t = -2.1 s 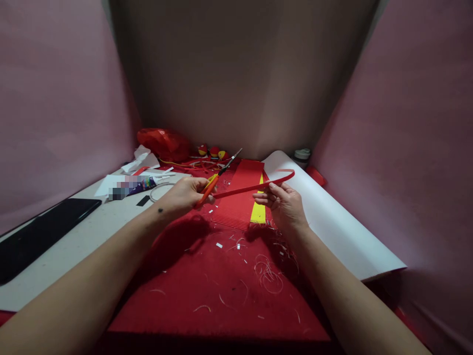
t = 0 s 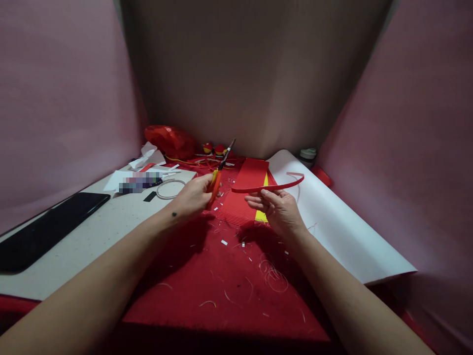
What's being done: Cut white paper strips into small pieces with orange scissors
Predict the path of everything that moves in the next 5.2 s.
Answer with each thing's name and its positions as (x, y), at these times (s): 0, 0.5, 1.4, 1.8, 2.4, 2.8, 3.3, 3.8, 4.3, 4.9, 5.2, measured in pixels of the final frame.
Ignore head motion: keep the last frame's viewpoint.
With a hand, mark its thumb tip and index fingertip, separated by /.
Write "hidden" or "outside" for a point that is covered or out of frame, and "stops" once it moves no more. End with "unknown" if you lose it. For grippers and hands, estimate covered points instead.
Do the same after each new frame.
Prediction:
orange and yellow scissors: (219, 170) (228, 194) (233, 201) (233, 201) (233, 199) (233, 199) (234, 200) (216, 167) (215, 168) (224, 175) (235, 186)
red and white paper strip: (282, 186) (281, 186) (277, 187) (277, 187) (280, 187) (281, 187) (279, 188) (278, 188) (272, 191) (279, 193) (283, 190)
left hand: (221, 196)/(222, 191) (226, 209)/(220, 209) (225, 210)/(218, 209) (228, 210)/(220, 212) (225, 212)/(219, 211) (224, 214)/(221, 209) (225, 211)/(220, 212) (224, 190)/(222, 188) (235, 193)/(231, 183) (245, 200)/(240, 190) (234, 206)/(226, 205)
right hand: (262, 190)/(261, 192) (265, 189)/(264, 189) (260, 194)/(257, 191) (260, 194)/(258, 192) (261, 193)/(259, 192) (261, 193)/(258, 191) (259, 196)/(256, 193) (263, 191)/(261, 192) (262, 193)/(260, 194) (246, 203)/(242, 201) (253, 199)/(254, 198)

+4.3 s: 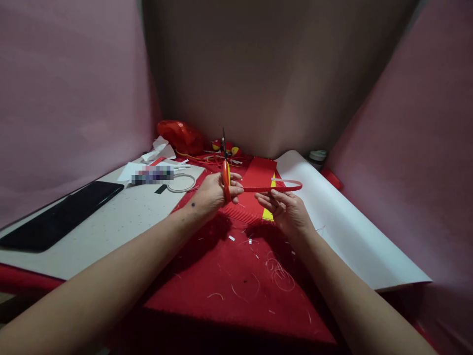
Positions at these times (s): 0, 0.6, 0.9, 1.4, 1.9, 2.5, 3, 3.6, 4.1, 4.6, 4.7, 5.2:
orange and yellow scissors: (226, 164) (235, 171) (244, 183) (239, 200) (239, 203) (240, 202) (241, 202) (241, 201) (241, 198) (244, 176) (245, 176) (236, 169)
red and white paper strip: (282, 189) (290, 192) (294, 189) (297, 187) (298, 184) (298, 185) (297, 185) (297, 184) (296, 184) (289, 186) (289, 185) (273, 178)
left hand: (245, 189)/(241, 179) (255, 197)/(249, 186) (243, 202)/(235, 200) (233, 213)/(226, 216) (237, 213)/(226, 217) (236, 212)/(227, 214) (237, 213)/(227, 214) (233, 213)/(226, 214) (234, 212)/(226, 214) (259, 206)/(251, 198) (260, 206)/(252, 199) (247, 200)/(244, 191)
right hand: (271, 191)/(270, 192) (255, 199)/(252, 197) (263, 196)/(264, 195) (268, 196)/(274, 191) (269, 195)/(276, 188) (268, 195)/(275, 188) (268, 196)/(275, 189) (268, 196)/(276, 189) (268, 196)/(274, 189) (260, 200)/(267, 193) (258, 201)/(265, 194) (285, 192)/(290, 181)

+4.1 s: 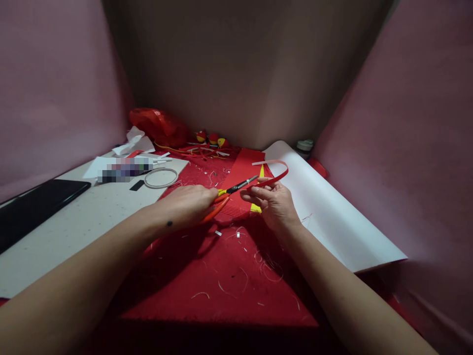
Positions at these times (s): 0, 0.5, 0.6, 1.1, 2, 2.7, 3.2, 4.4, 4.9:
orange and yellow scissors: (227, 192) (229, 168) (229, 167) (219, 161) (190, 147) (218, 167) (200, 158) (161, 136) (147, 135)
red and white paper strip: (283, 175) (276, 176) (276, 176) (259, 169) (334, 80) (261, 172) (271, 171) (269, 169) (234, 162)
left hand: (219, 207)/(211, 209) (245, 199)/(237, 191) (246, 199)/(238, 192) (232, 193)/(229, 184) (217, 169)/(212, 166) (227, 198)/(223, 190) (209, 188)/(203, 177) (192, 159)/(187, 151) (176, 156)/(171, 150)
right hand: (254, 188)/(261, 181) (246, 193)/(254, 185) (244, 194)/(252, 187) (273, 183)/(277, 171) (320, 83)/(303, 95) (276, 155)/(262, 156) (290, 160)/(274, 159) (285, 167)/(273, 162) (300, 166)/(298, 161)

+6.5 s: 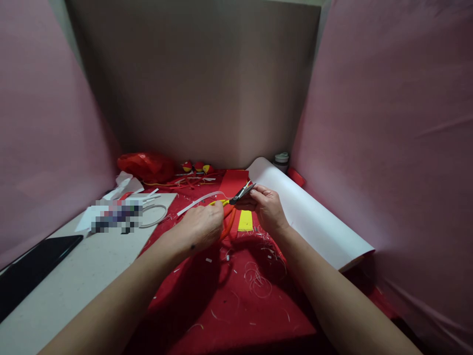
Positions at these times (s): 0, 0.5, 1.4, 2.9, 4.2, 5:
orange and yellow scissors: (229, 202) (229, 204) (213, 180) (180, 171) (192, 177) (209, 193)
red and white paper strip: (219, 193) (218, 193) (225, 199) (246, 185) (251, 191) (258, 196)
left hand: (218, 220)/(219, 217) (215, 220)/(219, 218) (214, 203)/(217, 195) (197, 195)/(192, 186) (207, 200)/(202, 192) (210, 209)/(204, 209)
right hand: (248, 192)/(245, 192) (248, 193)/(246, 193) (249, 192)/(248, 194) (269, 184)/(270, 183) (251, 192)/(252, 192) (241, 201)/(242, 203)

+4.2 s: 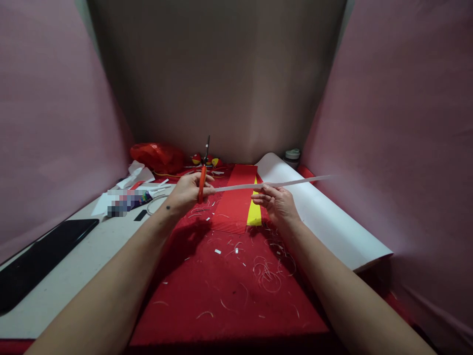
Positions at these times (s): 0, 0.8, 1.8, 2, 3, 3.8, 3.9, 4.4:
orange and yellow scissors: (204, 168) (220, 184) (228, 204) stops
left hand: (218, 192)/(213, 183) (220, 201)/(214, 200) (222, 215)/(215, 213) (222, 214)/(215, 214) (216, 216)/(214, 219) (218, 219)/(217, 222) (217, 220)/(217, 223) (214, 220)/(213, 221)
right hand: (263, 186)/(264, 186) (252, 195)/(253, 197) (252, 199)/(253, 199) (253, 199)/(255, 199) (251, 200)/(253, 200) (248, 202)/(249, 202) (248, 202)/(249, 201) (258, 194)/(261, 193)

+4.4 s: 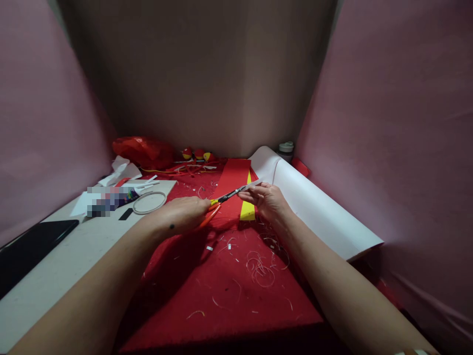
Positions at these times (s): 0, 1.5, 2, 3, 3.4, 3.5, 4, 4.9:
left hand: (204, 216)/(204, 218) (212, 215)/(208, 216) (212, 214)/(208, 217) (214, 212)/(210, 217) (214, 217)/(211, 215) (213, 215)/(211, 215) (214, 213)/(211, 217) (213, 217)/(216, 211)
right hand: (250, 188)/(253, 187) (243, 193)/(246, 194) (249, 189)/(252, 188) (246, 188)/(250, 187) (244, 190)/(248, 190) (245, 190)/(249, 190) (251, 188)/(253, 187) (245, 189)/(249, 188)

